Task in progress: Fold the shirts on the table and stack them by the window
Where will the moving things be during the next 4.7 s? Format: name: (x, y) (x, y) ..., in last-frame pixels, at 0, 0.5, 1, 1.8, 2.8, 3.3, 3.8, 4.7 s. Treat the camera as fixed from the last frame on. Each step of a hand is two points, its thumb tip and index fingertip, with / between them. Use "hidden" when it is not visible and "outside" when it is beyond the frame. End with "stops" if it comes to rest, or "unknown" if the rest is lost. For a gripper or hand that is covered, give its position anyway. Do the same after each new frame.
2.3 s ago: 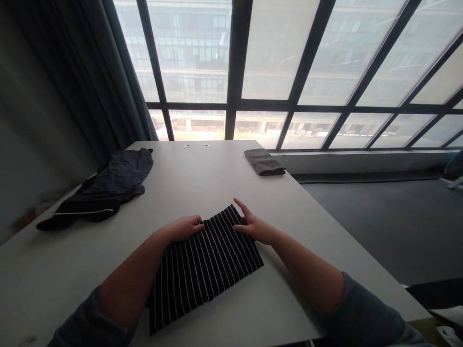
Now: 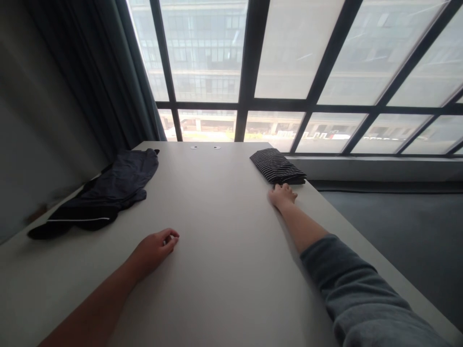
dark navy polo shirt: (117, 185) (117, 185) (121, 171) (222, 239) (215, 237) (215, 246) (212, 249) (217, 250)
left hand: (177, 238)/(178, 240) (118, 212)/(112, 201) (107, 157)/(106, 161) (206, 264)/(208, 261) (183, 237)/(184, 236) (173, 256)/(168, 257) (180, 251)/(182, 240) (179, 243)/(180, 241)
right hand: (272, 189)/(277, 186) (250, 220)/(248, 209) (244, 230)/(241, 218) (226, 270)/(225, 253) (252, 241)/(246, 243) (257, 256)/(266, 259) (242, 268)/(243, 251) (257, 259)/(255, 262)

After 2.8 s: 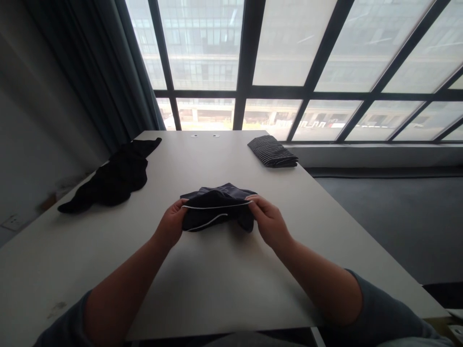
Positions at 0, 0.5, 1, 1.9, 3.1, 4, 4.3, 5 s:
dark navy polo shirt: (218, 204) (219, 209) (217, 213) (220, 215) (222, 210) stops
left hand: (194, 202)/(194, 205) (189, 211)/(183, 217) (193, 209)/(193, 205) (190, 208)/(191, 206) (211, 231)/(215, 234) (196, 228)/(204, 227) (211, 229)/(212, 217) (208, 221)/(211, 223)
right hand: (248, 201)/(244, 205) (252, 210)/(259, 215) (241, 223)/(241, 213) (253, 218)/(251, 220) (238, 230)/(230, 229) (242, 233)/(240, 233) (244, 224)/(236, 219) (238, 224)/(233, 224)

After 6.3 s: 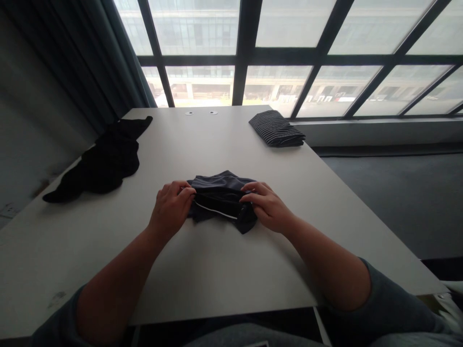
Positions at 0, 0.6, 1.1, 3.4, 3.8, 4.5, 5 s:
dark navy polo shirt: (221, 196) (225, 206) (220, 203) hidden hidden (217, 222) (215, 215)
left hand: (191, 195)/(194, 193) (198, 209)/(197, 213) (187, 178)/(172, 181) unknown
right hand: (253, 204)/(239, 203) (251, 222)/(242, 214) (245, 195)/(243, 195) unknown

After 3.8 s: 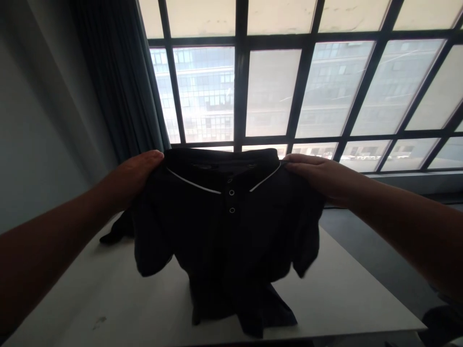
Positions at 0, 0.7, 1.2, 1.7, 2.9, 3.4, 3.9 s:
dark navy polo shirt: (229, 236) (224, 252) (223, 257) (230, 266) (223, 268) (226, 263) (218, 269)

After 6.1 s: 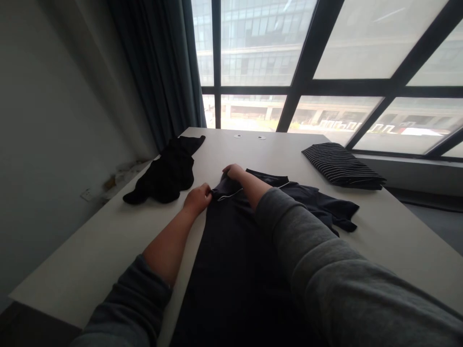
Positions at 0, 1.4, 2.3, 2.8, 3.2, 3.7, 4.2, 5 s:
dark navy polo shirt: (242, 251) (242, 250) (259, 251) (257, 253) (258, 250) (267, 252) (282, 253) (280, 255)
left hand: (210, 194)/(211, 193) (228, 209)/(225, 195) (224, 205)/(221, 192) (240, 221)/(242, 208) (300, 293)/(313, 271) (313, 204)/(307, 193) (313, 192)/(300, 183) (337, 227)/(322, 207)
right hand: (228, 175)/(224, 172) (221, 178)/(221, 176) (296, 205)/(294, 195) (328, 212)/(320, 206) (329, 209)/(323, 198) (334, 207)/(327, 200) (343, 201)/(342, 189) (333, 203)/(322, 194)

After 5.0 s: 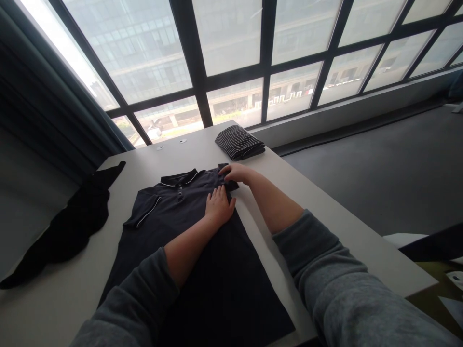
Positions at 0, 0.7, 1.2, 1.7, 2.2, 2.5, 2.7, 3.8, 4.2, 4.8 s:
dark navy polo shirt: (199, 246) (192, 247) (192, 247) (192, 248) (191, 249) (191, 248) (195, 245) (199, 240) (200, 239) (204, 235)
left hand: (234, 198)/(225, 186) (237, 202)/(236, 193) (236, 202)/(236, 190) (237, 202)/(234, 191) (238, 204)/(239, 202) (217, 188)/(216, 191) (210, 196)/(211, 187) (217, 177)/(218, 173) (219, 173)/(218, 170) (226, 172)/(224, 171)
right hand: (227, 181)/(220, 176) (233, 166)/(228, 161) (232, 169)/(232, 164) (233, 175)/(233, 173) (211, 180)/(205, 173) (226, 179)/(223, 178) (225, 194)/(223, 188) (232, 187)/(232, 178) (237, 175)/(241, 170) (249, 164)/(247, 162)

